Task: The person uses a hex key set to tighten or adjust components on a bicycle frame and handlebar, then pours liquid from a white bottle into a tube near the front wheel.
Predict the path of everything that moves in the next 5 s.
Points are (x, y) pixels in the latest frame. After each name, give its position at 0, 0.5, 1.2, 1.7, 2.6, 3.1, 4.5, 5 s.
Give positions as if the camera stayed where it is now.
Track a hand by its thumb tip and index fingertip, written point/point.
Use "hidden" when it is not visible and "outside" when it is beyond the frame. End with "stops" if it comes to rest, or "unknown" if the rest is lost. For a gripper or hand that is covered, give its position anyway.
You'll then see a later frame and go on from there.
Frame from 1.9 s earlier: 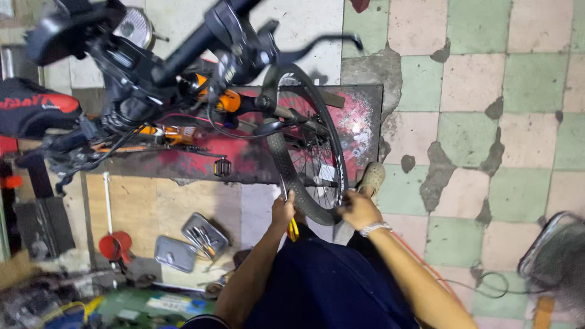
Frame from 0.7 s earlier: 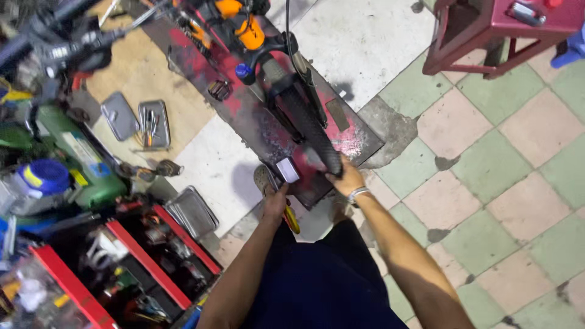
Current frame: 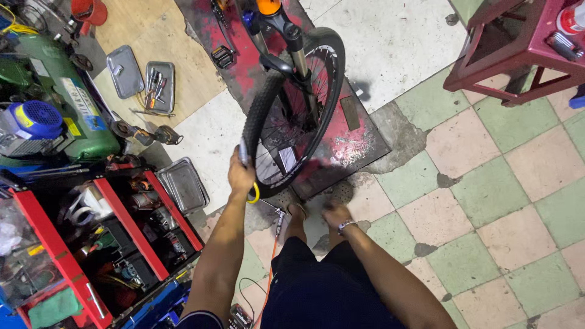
yellow-handled scissors: (250, 183) (233, 182) (303, 219) (239, 240) (31, 305) hidden hidden hidden
red and grey folding hex key set: (565, 47) (565, 47) (565, 47) (565, 47) (565, 47) (565, 47) (565, 47) (527, 78)
orange and black bicycle: (270, 14) (262, 22) (257, 5) stops
left hand: (250, 151)/(236, 136) (236, 154)/(224, 142) (308, 186)/(307, 193) (260, 249)/(235, 235) (56, 285)/(60, 300) (258, 223)/(283, 223) (470, 161)/(474, 142) (472, 171)/(453, 163)
right hand: (312, 206)/(316, 202) (332, 210)/(332, 204) (303, 218)/(303, 202) (249, 229)/(248, 229) (192, 253)/(200, 244) (236, 261)/(239, 238) (583, 85)/outside (519, 79)/(509, 73)

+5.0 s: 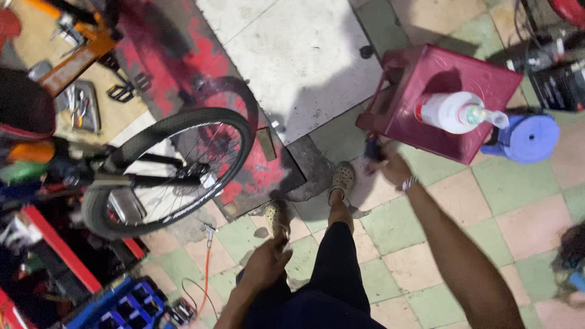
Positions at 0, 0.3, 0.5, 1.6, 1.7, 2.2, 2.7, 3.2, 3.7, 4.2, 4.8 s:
red and grey folding hex key set: (373, 152) (269, 208) (193, 244) (58, 302) (52, 305) (43, 302) (50, 300) (45, 312) outside outside outside
left hand: (290, 251)/(285, 236) (250, 238)/(243, 213) (164, 286)/(144, 247) outside outside outside outside outside outside outside outside
right hand: (361, 155)/(364, 141) (289, 213)/(273, 187) (223, 243)/(210, 213) (84, 264)/(84, 291) (70, 271)/(71, 297) (78, 272)/(80, 279) (82, 278)/(82, 274) (73, 284)/(84, 287) outside outside outside

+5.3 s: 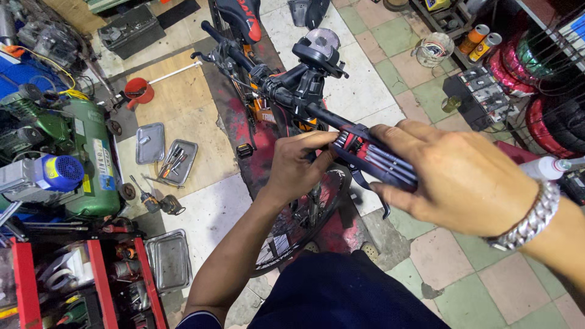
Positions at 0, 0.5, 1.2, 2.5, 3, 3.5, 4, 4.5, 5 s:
red and grey folding hex key set: (375, 159) (359, 180) (372, 122) (428, 130) (413, 128) (393, 124) (374, 138) (365, 157) (354, 117)
left hand: (337, 151)/(342, 135) (330, 156)/(342, 140) (342, 156)/(342, 151) (409, 150)/(433, 92) (393, 146)/(404, 108) (356, 136)/(357, 127) (341, 145)/(337, 139) (332, 151)/(335, 141) (347, 150)/(343, 143)
right hand: (379, 189)/(378, 126) (356, 226)/(370, 151) (399, 130)/(378, 84) (436, 151)/(417, 111) (417, 146)/(411, 106) (388, 147)/(393, 100) (375, 161)/(372, 113) (378, 179)/(361, 124) (385, 110)/(337, 98)

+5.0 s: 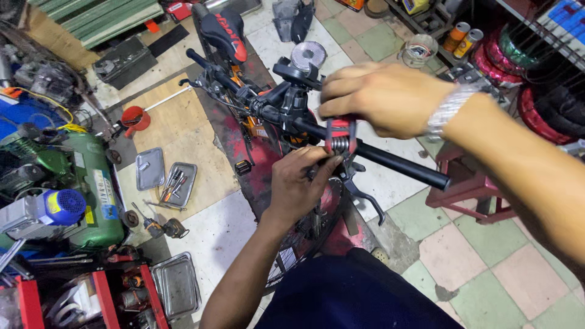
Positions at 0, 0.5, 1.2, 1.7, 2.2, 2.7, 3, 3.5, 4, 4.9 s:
red and grey folding hex key set: (341, 128) (369, 65) (446, 162) (441, 155) (420, 151) (410, 154) (410, 151) (414, 150) (416, 154) (419, 155)
left hand: (337, 161)/(332, 154) (330, 170)/(334, 156) (321, 177)/(336, 162) (329, 143)/(323, 163) (314, 150)/(303, 141) (303, 146)/(292, 158) (308, 151)/(293, 151) (310, 146)/(300, 161) (311, 148)/(302, 166) (324, 154)/(306, 150)
right hand: (370, 118)/(322, 111) (360, 94)/(353, 47) (440, 165)/(443, 143) (429, 160)/(432, 139) (407, 156)/(407, 127) (395, 162)/(399, 127) (398, 155)/(396, 128) (400, 156)/(403, 126) (402, 159)/(403, 130) (403, 158)/(409, 132)

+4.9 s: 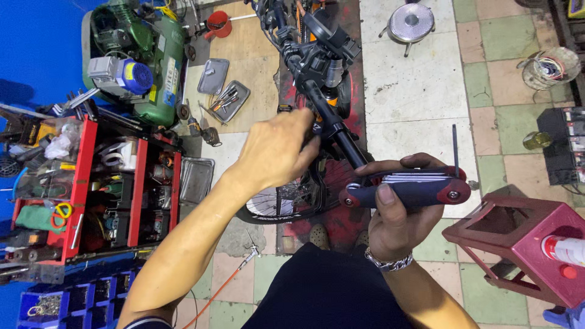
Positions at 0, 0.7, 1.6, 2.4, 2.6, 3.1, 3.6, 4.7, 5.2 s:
red and grey folding hex key set: (405, 189) (407, 189) (407, 196) (419, 193) (499, 227) outside (540, 313) hidden hidden
white plastic bottle: (565, 250) (565, 250) (565, 250) (565, 250) (565, 250) (565, 250) (565, 250) outside outside
left hand: (319, 139)/(306, 128) (323, 136)/(302, 136) (308, 133)/(297, 132) (307, 177)/(316, 167) (306, 220)/(315, 211) outside (557, 290)/(543, 284) (580, 304)/outside outside
right hand: (384, 184)/(413, 161) (385, 185)/(418, 158) (384, 190)/(414, 165) (405, 192)/(421, 165) (494, 248)/(494, 206) outside/(484, 312) (552, 298)/(547, 304) (546, 289)/outside (517, 288)/(542, 241)

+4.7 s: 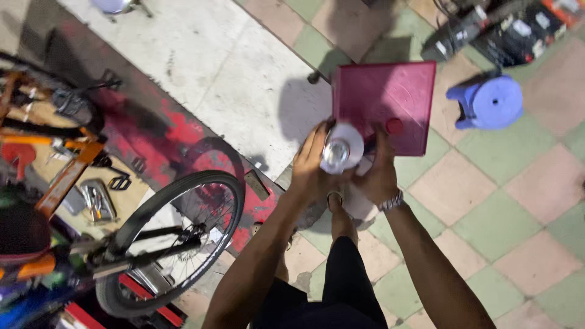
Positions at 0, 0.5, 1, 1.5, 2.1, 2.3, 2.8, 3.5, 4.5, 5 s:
white plastic bottle: (342, 148) (192, 263) outside outside outside outside outside outside outside outside
clear plastic syringe tube: (335, 157) outside outside outside outside outside outside outside stops
left hand: (355, 169)/(327, 118) outside outside outside outside outside outside outside outside outside
right hand: (343, 165)/(376, 121) (191, 298)/(164, 240) outside/(109, 324) outside outside outside outside outside outside outside

